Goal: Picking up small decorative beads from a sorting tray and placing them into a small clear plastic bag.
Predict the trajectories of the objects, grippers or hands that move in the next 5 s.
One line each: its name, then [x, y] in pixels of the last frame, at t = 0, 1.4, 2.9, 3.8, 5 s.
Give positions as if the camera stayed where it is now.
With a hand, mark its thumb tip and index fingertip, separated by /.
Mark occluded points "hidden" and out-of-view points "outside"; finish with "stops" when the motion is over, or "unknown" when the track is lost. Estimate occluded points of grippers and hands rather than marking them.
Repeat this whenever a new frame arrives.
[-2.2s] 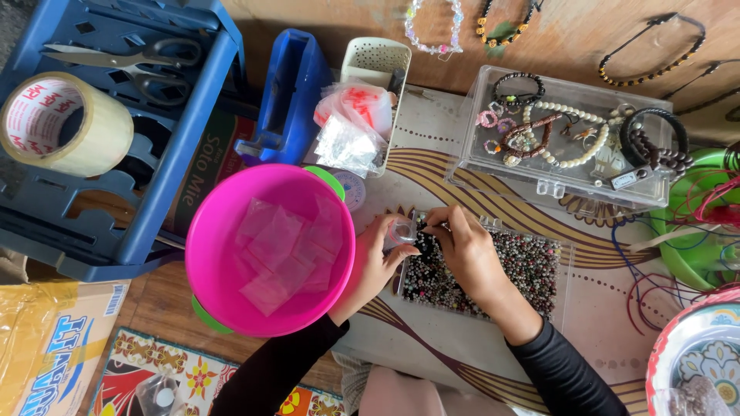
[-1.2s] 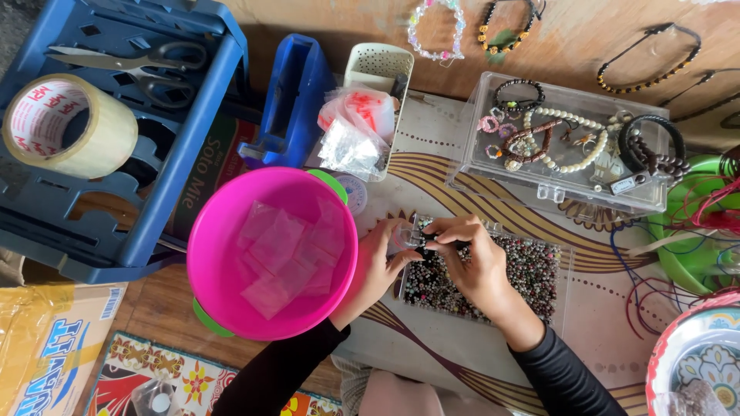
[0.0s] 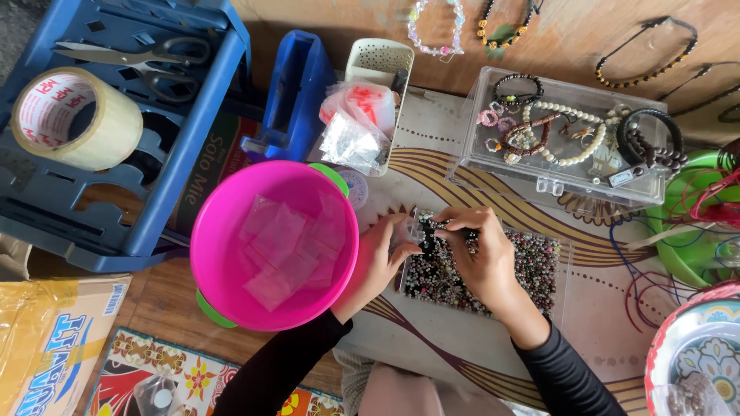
small clear plastic zip bag: [406, 231] [414, 210] [414, 213] [427, 220] [438, 226]
left hand: [425, 247]/[409, 221] [429, 219]/[427, 199] [436, 220]/[418, 199] [446, 232]/[431, 201] [452, 240]/[440, 209]
right hand: [439, 227]/[450, 226] [453, 221]/[454, 220] [449, 216]/[449, 219] [447, 222]/[451, 228] [471, 220]/[471, 229]

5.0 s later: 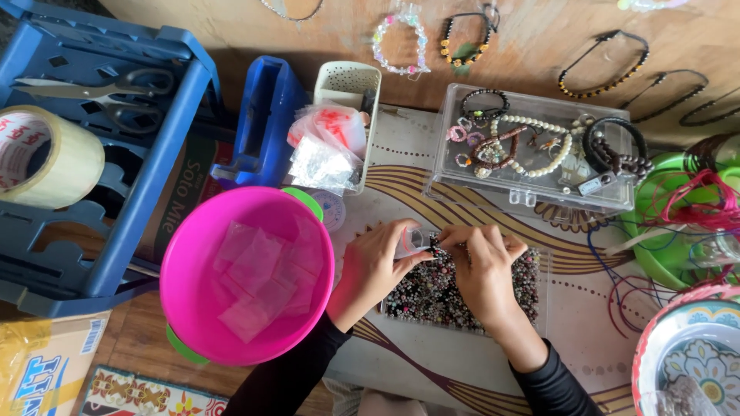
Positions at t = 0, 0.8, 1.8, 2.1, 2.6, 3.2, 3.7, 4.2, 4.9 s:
small clear plastic zip bag: [413, 242] [415, 244] [421, 251] stops
left hand: [428, 254]/[414, 225] [430, 259]/[419, 226] [434, 267]/[428, 231] stops
right hand: [445, 234]/[446, 243] [446, 235]/[450, 240] [458, 235]/[460, 240] [454, 236]/[456, 243] [461, 238]/[459, 244] [455, 241]/[461, 245] [451, 243]/[459, 247] [454, 245]/[460, 247] [458, 254]/[458, 263]

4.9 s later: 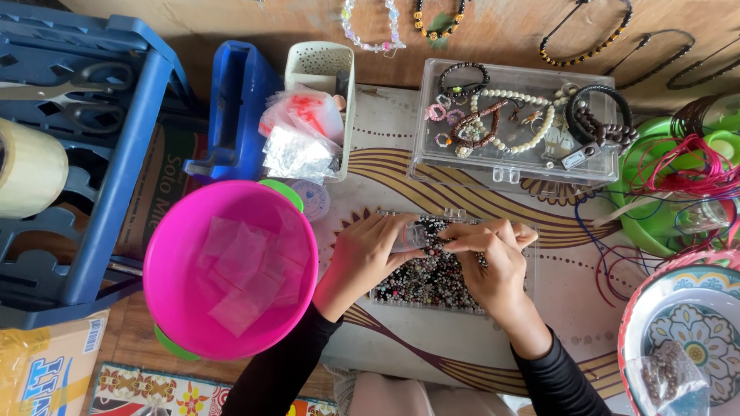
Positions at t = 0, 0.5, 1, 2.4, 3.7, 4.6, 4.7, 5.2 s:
small clear plastic zip bag: [412, 237] [411, 239] [412, 241] [413, 243] [412, 245] [362, 235] [354, 234] [346, 238]
left hand: [422, 250]/[418, 214] [424, 253]/[417, 217] [425, 255]/[418, 220] [427, 261]/[420, 220] [427, 262]/[421, 222] [375, 236]/[390, 241] [359, 232]/[379, 240] [355, 231]/[374, 240]
right hand: [446, 237]/[445, 246] [447, 224]/[451, 230] [458, 224]/[457, 234] [443, 230]/[447, 236] [458, 240]/[457, 250] [447, 268]/[454, 250] [462, 264]/[469, 247] [408, 279]/[411, 263]

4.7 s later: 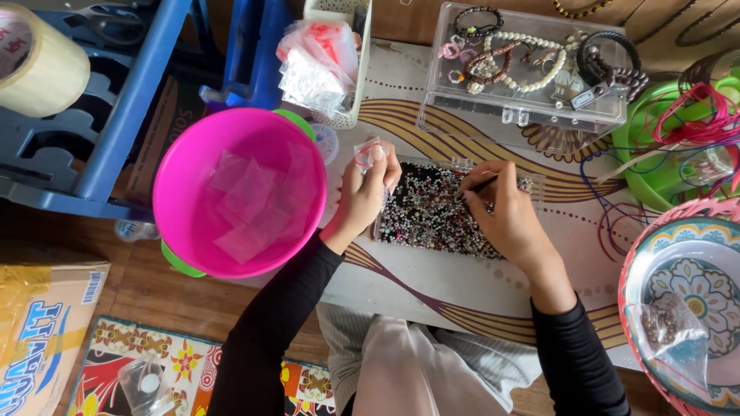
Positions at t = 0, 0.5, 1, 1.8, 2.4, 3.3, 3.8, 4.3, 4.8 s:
small clear plastic zip bag: [369, 156] [362, 157] [362, 153] [365, 158] [367, 158] [368, 161] [372, 161] [379, 164] [380, 166]
left hand: [375, 151]/[392, 165] [371, 147]/[388, 162] [371, 141]/[386, 160] [374, 150]/[390, 160] [378, 152]/[392, 159] [379, 154]/[395, 162] [382, 155]/[397, 162] [389, 160]/[402, 166] [391, 162]/[403, 164]
right hand: [470, 195]/[478, 175] [418, 207]/[422, 189] [393, 224]/[399, 212] [389, 212]/[401, 203] [398, 184]/[407, 178] [434, 211]/[441, 201] [448, 222]/[457, 211] [446, 209]/[459, 202] [441, 211]/[453, 208]

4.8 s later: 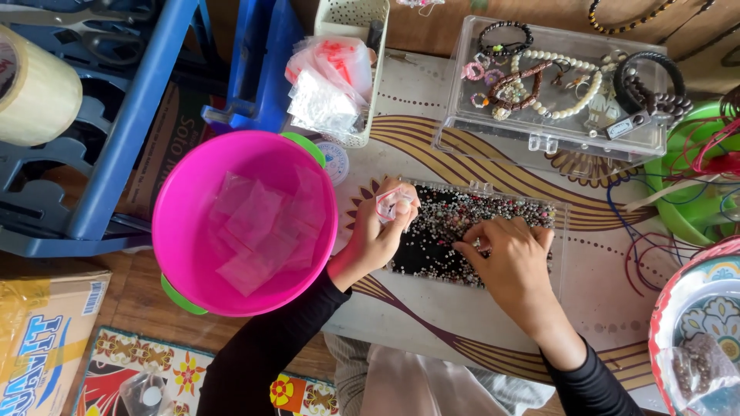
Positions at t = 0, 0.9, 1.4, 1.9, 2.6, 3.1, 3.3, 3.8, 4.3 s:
small clear plastic zip bag: [394, 205] [409, 217] [430, 212] [425, 202] [434, 211] [439, 218] stops
left hand: [407, 203]/[418, 202] [426, 213]/[432, 209] [451, 216]/[452, 198] [442, 215]/[437, 187] [456, 232]/[445, 195] [460, 241]/[449, 201] [457, 228]/[448, 197] [459, 231]/[449, 196] [457, 236]/[448, 203]
right hand: [457, 246]/[469, 243] [466, 247]/[482, 247] [499, 227]/[501, 223] [465, 239]/[461, 232] [461, 224]/[456, 216] [486, 223]/[489, 218] [466, 211]/[472, 206] [461, 219]/[466, 217] [481, 210]/[488, 205]

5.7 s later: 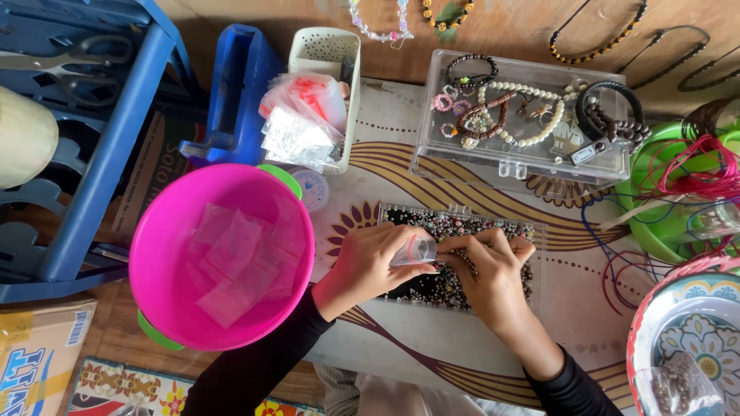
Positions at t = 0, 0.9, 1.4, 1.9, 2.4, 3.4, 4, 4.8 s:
small clear plastic zip bag: [415, 250] [421, 253] [420, 250] [421, 253] [421, 254] [420, 251] [423, 252] [431, 245]
left hand: [436, 268]/[425, 236] [437, 273]/[429, 240] [438, 272]/[431, 235] [437, 275]/[429, 239] [437, 275]/[430, 239] [435, 273]/[430, 236] [437, 273]/[431, 236] [449, 261]/[436, 229]
right hand: [440, 250]/[446, 247] [451, 241]/[457, 241] [443, 248]/[452, 249] [447, 248]/[453, 250] [444, 252]/[453, 250] [442, 247]/[446, 245] [465, 245]/[468, 243] [465, 233]/[469, 227]

